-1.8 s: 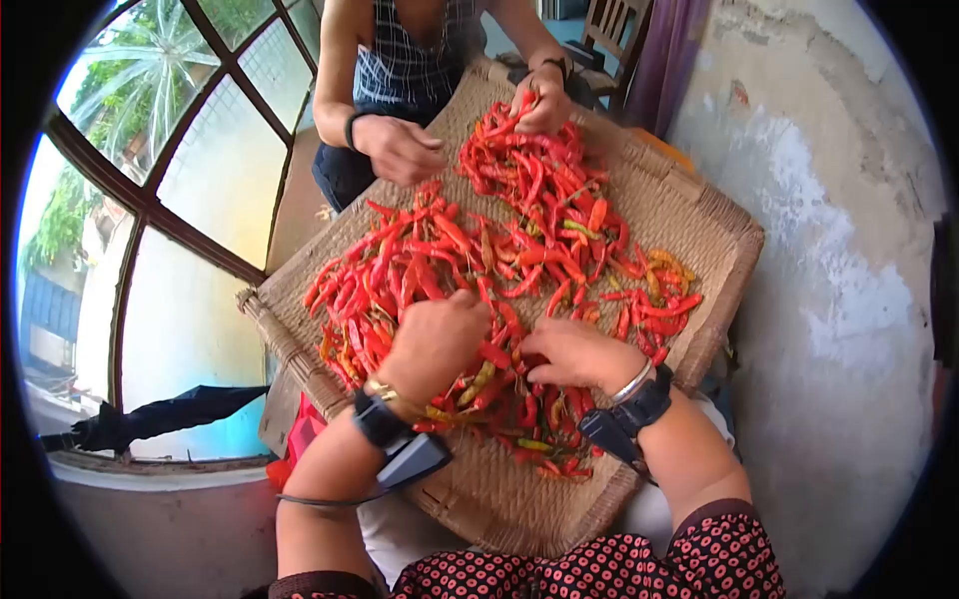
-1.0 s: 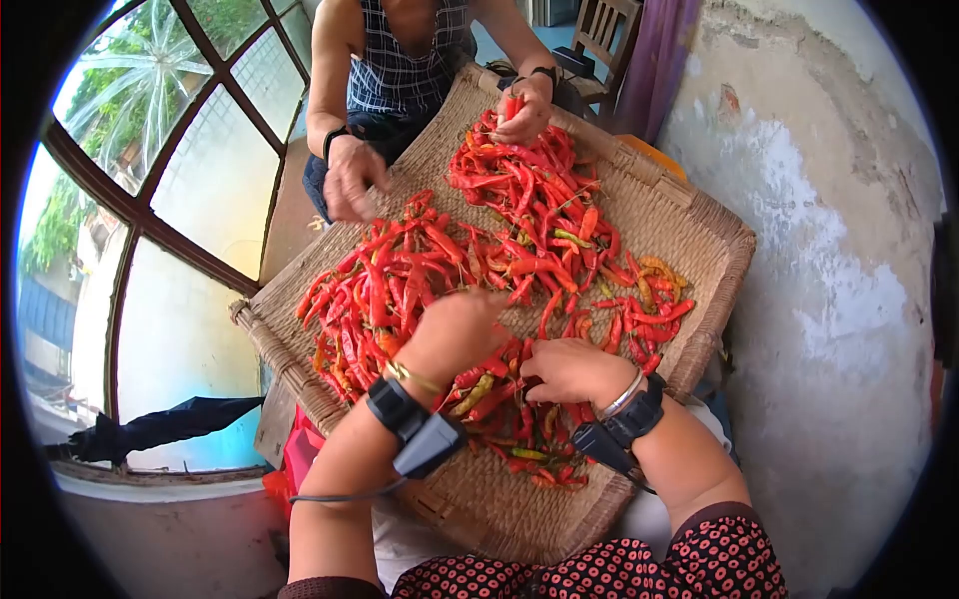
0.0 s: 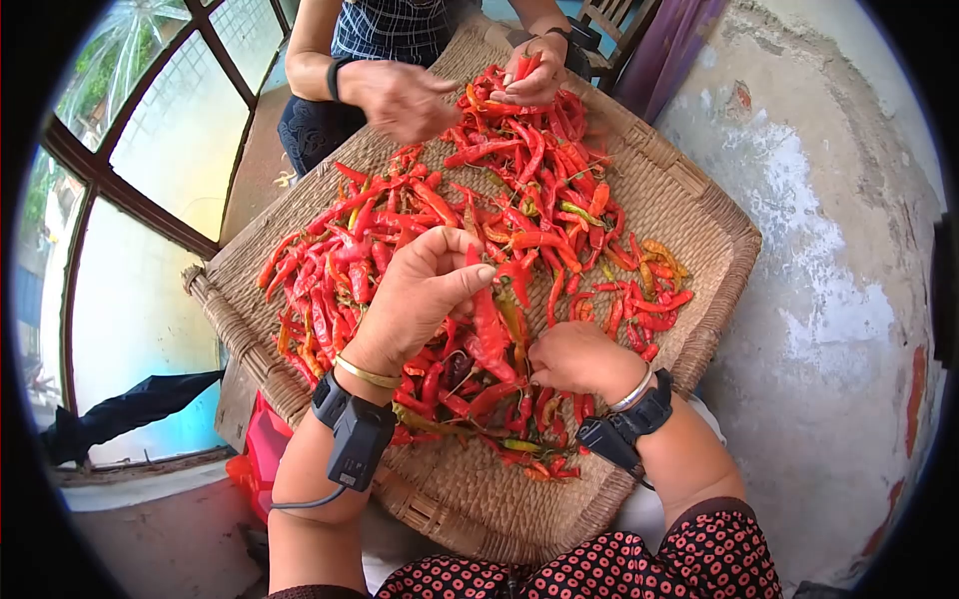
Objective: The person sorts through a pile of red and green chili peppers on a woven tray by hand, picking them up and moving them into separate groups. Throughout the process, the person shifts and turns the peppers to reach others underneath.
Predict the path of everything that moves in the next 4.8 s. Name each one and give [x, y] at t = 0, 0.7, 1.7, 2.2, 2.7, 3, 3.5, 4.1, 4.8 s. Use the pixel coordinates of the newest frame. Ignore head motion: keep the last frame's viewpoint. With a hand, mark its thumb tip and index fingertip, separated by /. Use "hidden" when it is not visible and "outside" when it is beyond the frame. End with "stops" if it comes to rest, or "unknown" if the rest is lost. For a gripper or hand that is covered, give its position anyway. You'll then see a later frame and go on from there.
yellow-green chili pepper: [514, 326] [514, 326] [514, 326] [518, 331] [529, 346] [529, 315] [506, 210] [321, 216] [321, 216]
large wrinkled red chili pepper: [487, 322] [530, 301] hidden hidden hidden hidden hidden hidden hidden
curved red chili pepper: hidden hidden hidden [531, 281] [496, 213] [471, 166] hidden hidden hidden
left hand: [491, 265]/[483, 256] [523, 332]/[521, 325] [488, 300]/[490, 290] [484, 281]/[490, 267] [510, 317]/[508, 300] [470, 218]/[454, 181] [507, 237]/[505, 224] [493, 338]/[503, 311] [477, 219]/[452, 181]
right hand: [539, 381]/[543, 368] [565, 283]/[552, 280] [523, 324]/[527, 308] [523, 330]/[523, 312] [534, 359]/[543, 347] [536, 325]/[540, 327] [561, 282]/[559, 283] [537, 391]/[525, 371] [561, 269]/[550, 240]

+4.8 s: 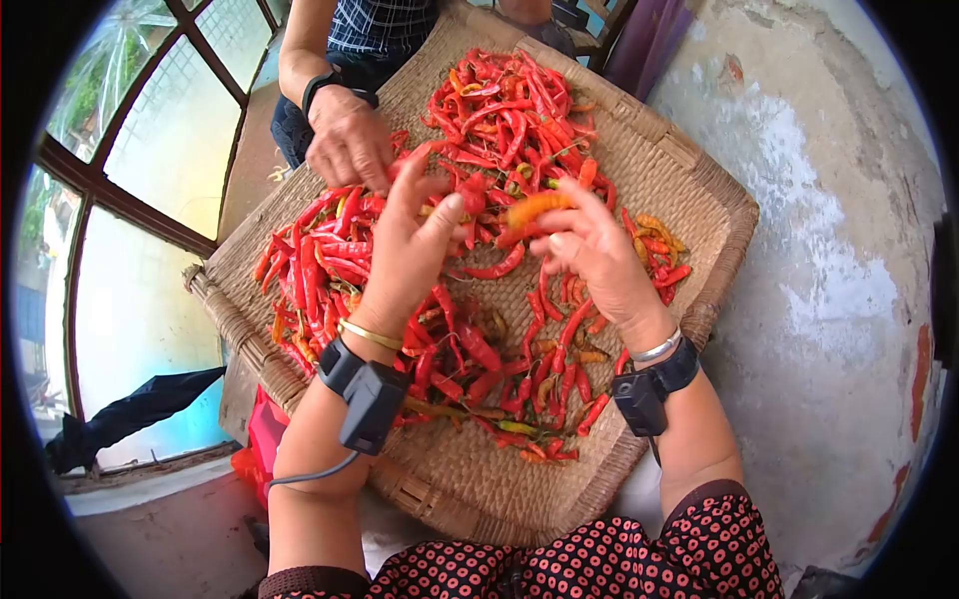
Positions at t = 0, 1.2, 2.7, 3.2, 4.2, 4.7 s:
orange chili pepper: [538, 207] [490, 171] stops
left hand: [456, 197]/[432, 162] [462, 202]/[464, 188] [476, 246]/[477, 255] [465, 235]/[474, 246] [492, 319]/[480, 304] [482, 296]/[482, 269]
right hand: [544, 243]/[533, 215] [527, 292]/[524, 277] [557, 270]/[548, 258] [506, 296]/[503, 288] [533, 298]/[534, 277] [536, 271]/[540, 247]

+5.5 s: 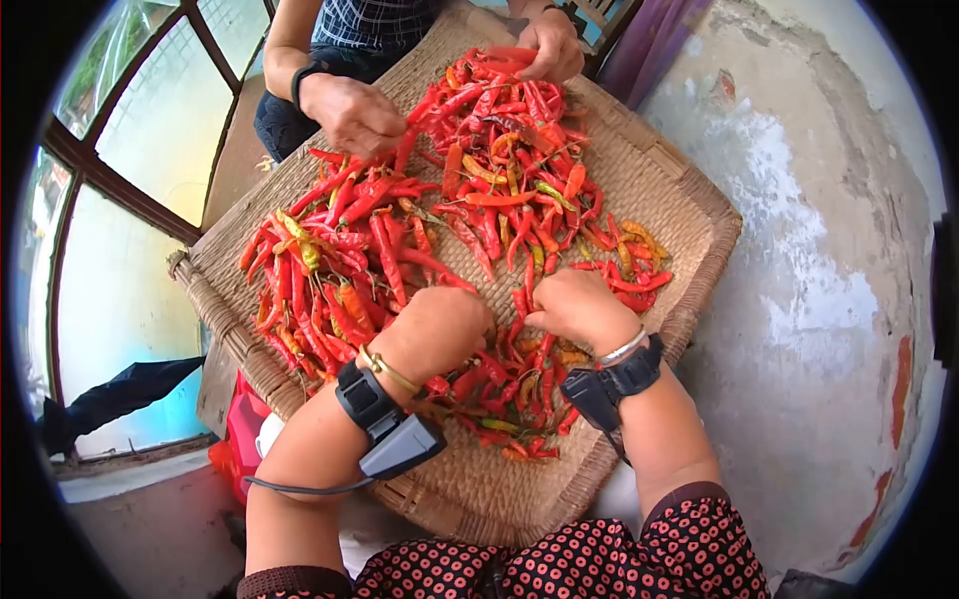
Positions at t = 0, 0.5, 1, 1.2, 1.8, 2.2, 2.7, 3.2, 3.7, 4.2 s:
small red chili pepper: hidden hidden hidden hidden [470, 240] [434, 199] [456, 216] hidden hidden hidden
left hand: [475, 342]/[470, 332] [495, 314]/[484, 297] [486, 336]/[479, 327] [481, 364]/[481, 349] [486, 256]/[481, 258] [440, 204]/[454, 209] [458, 216]/[477, 229] [400, 219]/[390, 189] [387, 234]/[380, 218] [430, 246]/[424, 240]
right hand: [534, 318]/[550, 309] [521, 292]/[530, 289] [545, 234]/[537, 223] [511, 279]/[507, 266] [535, 248]/[529, 234] [535, 246]/[530, 232] [513, 279]/[504, 272] [561, 217]/[550, 200] [524, 257]/[516, 241] [531, 250]/[521, 240]

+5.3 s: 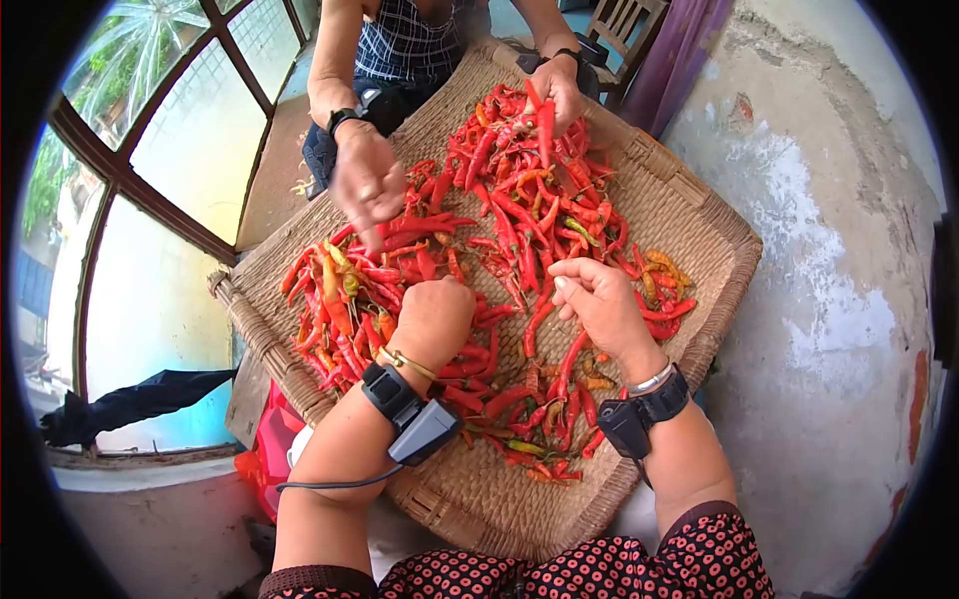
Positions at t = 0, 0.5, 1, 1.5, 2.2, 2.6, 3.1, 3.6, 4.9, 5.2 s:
red chili pepper: hidden [533, 303] [555, 232] hidden hidden hidden hidden hidden hidden hidden
long red chili pepper: hidden hidden hidden [547, 213] [583, 222] [583, 222] hidden hidden hidden hidden
long red chili pepper: hidden hidden hidden hidden hidden hidden hidden hidden [537, 367] [573, 235]
left hand: [472, 317]/[452, 308] [504, 311]/[481, 310] [525, 350]/[510, 346] [467, 323]/[455, 310] [511, 339]/[503, 329] [503, 260]/[506, 242] [507, 312]/[494, 318] [524, 284]/[527, 292] [538, 342]/[525, 339] [498, 313]/[486, 302]
right hand: [559, 280]/[549, 272] [553, 289]/[547, 277] [562, 361]/[560, 346] [582, 273]/[596, 210] [552, 300]/[546, 283] [564, 280]/[559, 266] [578, 268]/[572, 258] [532, 314]/[526, 288] [537, 335]/[539, 334] [617, 237]/[606, 223]

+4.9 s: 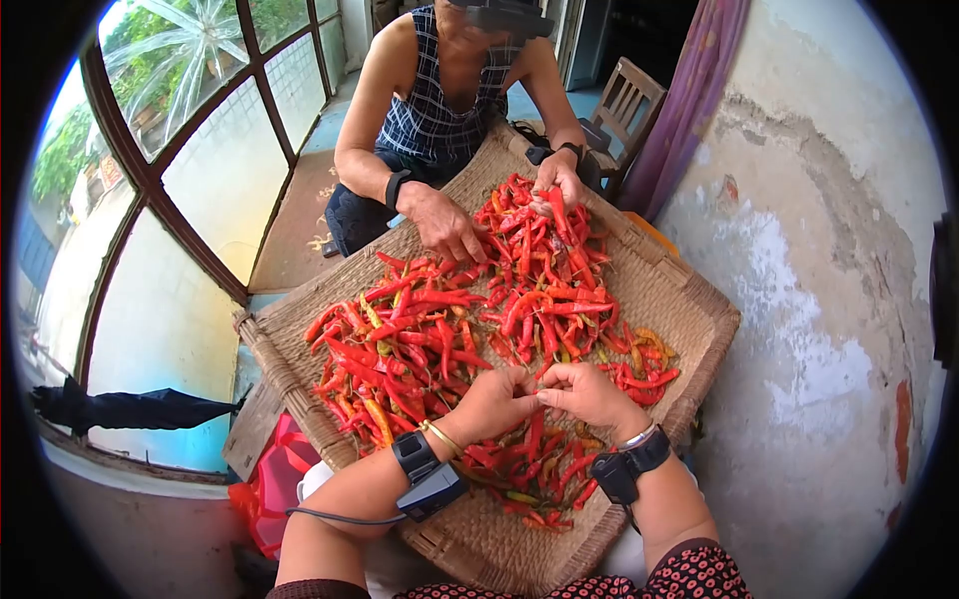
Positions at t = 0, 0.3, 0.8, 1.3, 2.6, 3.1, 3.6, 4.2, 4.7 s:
long red chili pepper: [535, 427] [571, 314] [575, 306] [575, 306] [575, 306] [575, 306] hidden hidden hidden
red chili pepper: hidden hidden hidden hidden hidden [607, 406] [566, 324] hidden hidden
slender red chili pepper: hidden hidden hidden hidden hidden hidden [581, 389] [582, 355] [528, 353]
left hand: [538, 402]/[527, 400] [506, 377]/[496, 367] [520, 468]/[535, 449] [498, 413]/[493, 402] [531, 446]/[539, 437] [492, 401]/[490, 385] [501, 407]/[500, 393] [513, 419]/[510, 404] [510, 434]/[504, 418]
right hand: [538, 396]/[539, 396] [608, 316]/[599, 304] [611, 397]/[614, 392] [584, 410]/[575, 389] [632, 388]/[640, 369] [602, 392]/[598, 378] [612, 310]/[607, 297] [581, 359]/[579, 361] [572, 401]/[582, 392]

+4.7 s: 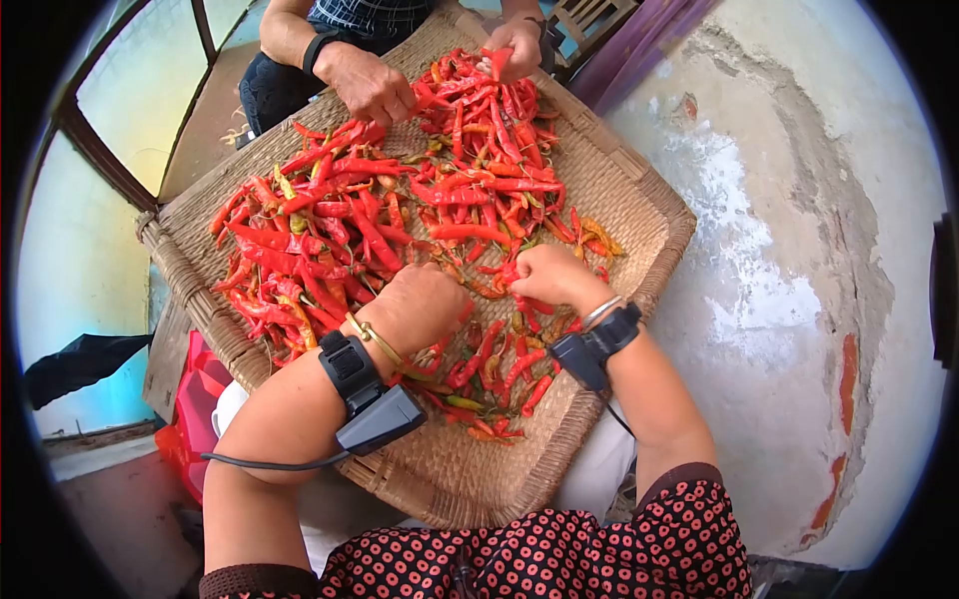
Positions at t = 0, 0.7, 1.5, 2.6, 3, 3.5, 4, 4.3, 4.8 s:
short red chili pepper: [508, 276] [535, 273] [530, 295] hidden hidden hidden hidden hidden hidden
left hand: [449, 327]/[442, 309] [474, 266]/[469, 288] [462, 331]/[439, 321] [493, 377]/[476, 362] [499, 291]/[496, 282] [494, 350]/[484, 346] [516, 284]/[513, 289] [534, 364]/[530, 353] [529, 315]/[513, 319]
right hand: [517, 290]/[528, 280] [522, 255]/[525, 254] [520, 289]/[532, 281] [562, 230]/[548, 247] [583, 216]/[561, 220] [564, 219]/[541, 221] [576, 210]/[559, 212] [570, 211]/[556, 218] [602, 206]/[586, 205]

